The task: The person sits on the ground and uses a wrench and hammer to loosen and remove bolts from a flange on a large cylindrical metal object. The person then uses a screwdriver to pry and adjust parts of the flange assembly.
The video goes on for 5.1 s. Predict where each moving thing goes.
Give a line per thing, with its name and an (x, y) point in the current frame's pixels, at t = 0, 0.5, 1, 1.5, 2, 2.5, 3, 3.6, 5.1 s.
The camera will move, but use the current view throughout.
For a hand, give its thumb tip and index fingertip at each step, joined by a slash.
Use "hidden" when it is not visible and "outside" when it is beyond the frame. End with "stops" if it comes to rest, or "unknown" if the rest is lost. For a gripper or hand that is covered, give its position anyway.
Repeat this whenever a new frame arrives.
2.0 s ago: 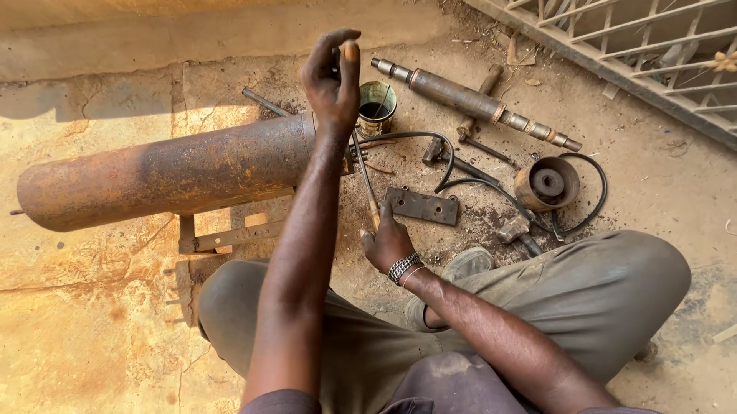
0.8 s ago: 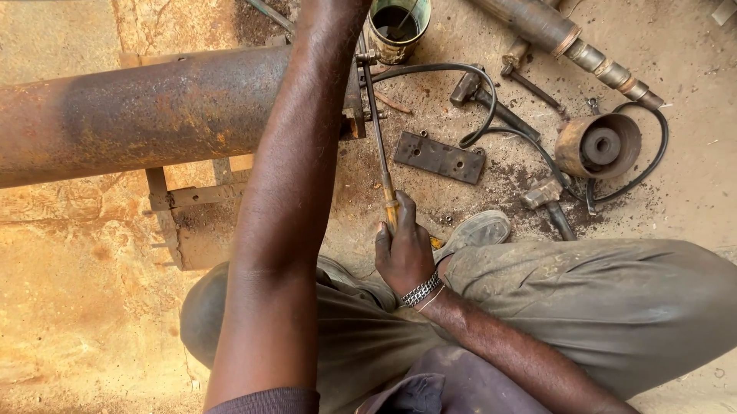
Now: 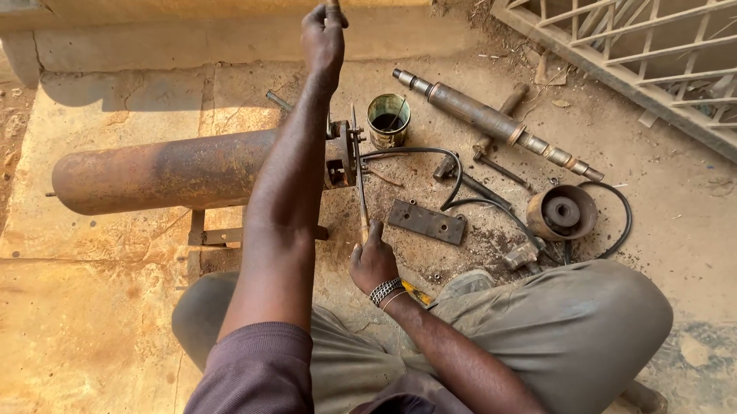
long screwdriver with yellow handle: (363, 201) (362, 198) (363, 195) (366, 199) (385, 204) (404, 209) (385, 211) (392, 201) (416, 220)
silver wrench: (328, 121) (315, 89) hidden hidden hidden (329, 127) (341, 129) hidden (256, 207)
left hand: outside/(343, 14) outside (315, 68)/(324, 93) (336, 70)/(343, 87) (354, 76)/(346, 74) (384, 73)/(378, 72) (383, 39)/(381, 43) (389, 45)/(380, 56) (346, 192)/(345, 161)
right hand: (361, 245)/(374, 223) (360, 244)/(375, 221) (362, 245)/(379, 219) (366, 244)/(383, 218) (385, 257)/(404, 233) (394, 281)/(407, 258) (381, 250)/(394, 230) (382, 245)/(388, 231) (418, 163)/(385, 156)

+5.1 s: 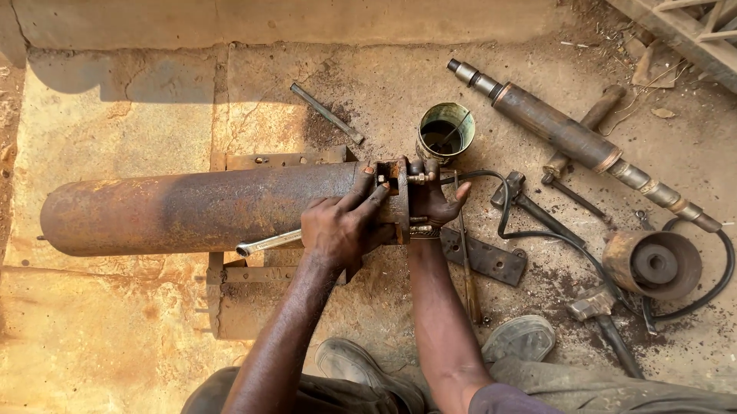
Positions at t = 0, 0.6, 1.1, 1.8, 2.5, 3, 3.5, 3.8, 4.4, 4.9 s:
long screwdriver with yellow handle: (465, 253) (457, 253) (451, 254) (556, 306) (522, 314) (504, 324) (443, 307) (440, 302) (423, 250) (418, 261)
silver wrench: (282, 239) (292, 148) (358, 174) hidden hidden hidden hidden hidden hidden hidden
left hand: (385, 220)/(388, 186) (395, 155)/(389, 138) (344, 139)/(360, 140) (393, 106)/(405, 111) (424, 52)/(428, 65) outside outside outside unknown
right hand: (470, 182)/(432, 174) (444, 191)/(437, 190) (455, 286)/(473, 258) (580, 338)/(596, 331) (530, 354)/(528, 336) (510, 370)/(520, 317) (448, 344)/(456, 288) (443, 355)/(458, 296) (417, 290)/(441, 247) (414, 310)/(427, 280)

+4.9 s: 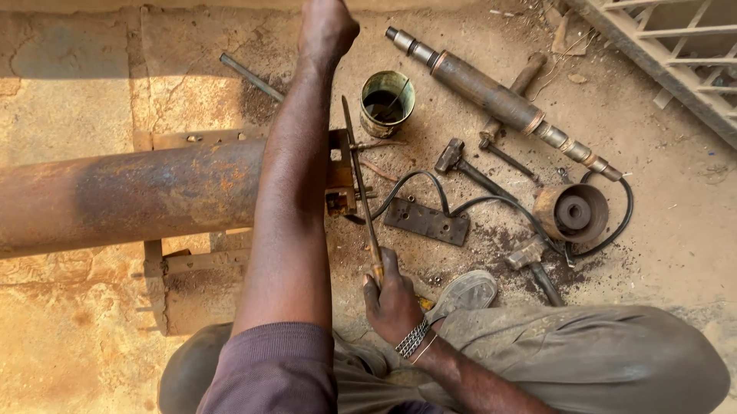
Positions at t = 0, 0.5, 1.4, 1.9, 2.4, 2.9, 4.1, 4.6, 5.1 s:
long screwdriver with yellow handle: (371, 230) (353, 210) (347, 205) (343, 193) (345, 188) (363, 218) (378, 233) (372, 231) (356, 210)
left hand: (347, 10)/(343, 10) outside/(329, 9) (329, 14)/(329, 0) (347, 86)/(357, 63) (334, 121)/(348, 110) (329, 84)/(338, 67) unknown
right hand: (371, 279)/(381, 249) (352, 263)/(366, 236) (346, 256)/(360, 228) (342, 234)/(355, 207) (344, 234)/(364, 203) (348, 247)/(373, 221) (371, 292)/(384, 258) (369, 291)/(380, 257) (349, 254)/(362, 225)

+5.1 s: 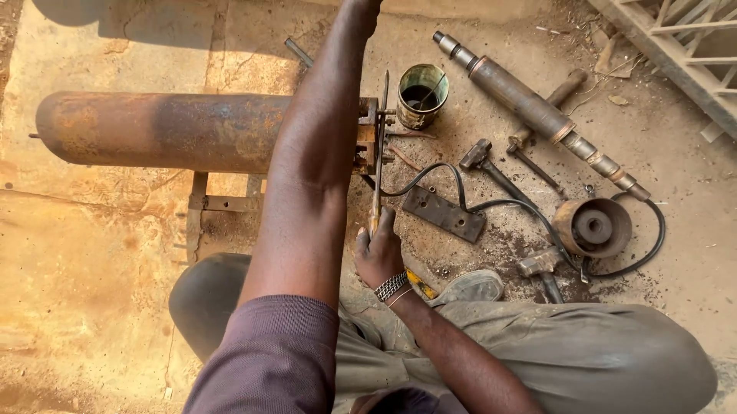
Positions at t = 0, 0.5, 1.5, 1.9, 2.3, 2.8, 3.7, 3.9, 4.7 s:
long screwdriver with yellow handle: (378, 190) (371, 180) (372, 170) (374, 169) (375, 175) (376, 168) (390, 168) (398, 177) (410, 197)
left hand: outside outside outside/(348, 32) (374, 13)/(377, 44) (397, 4)/(392, 31) outside/(390, 19) (387, 197)/(394, 205) (398, 212)/(404, 210) (422, 234)/(418, 235)
right hand: (365, 229)/(382, 204) (359, 221)/(380, 198) (361, 217)/(388, 192) (362, 217)/(388, 193) (363, 222)/(391, 197) (365, 213)/(389, 191) (425, 114)/(448, 98) outside unknown

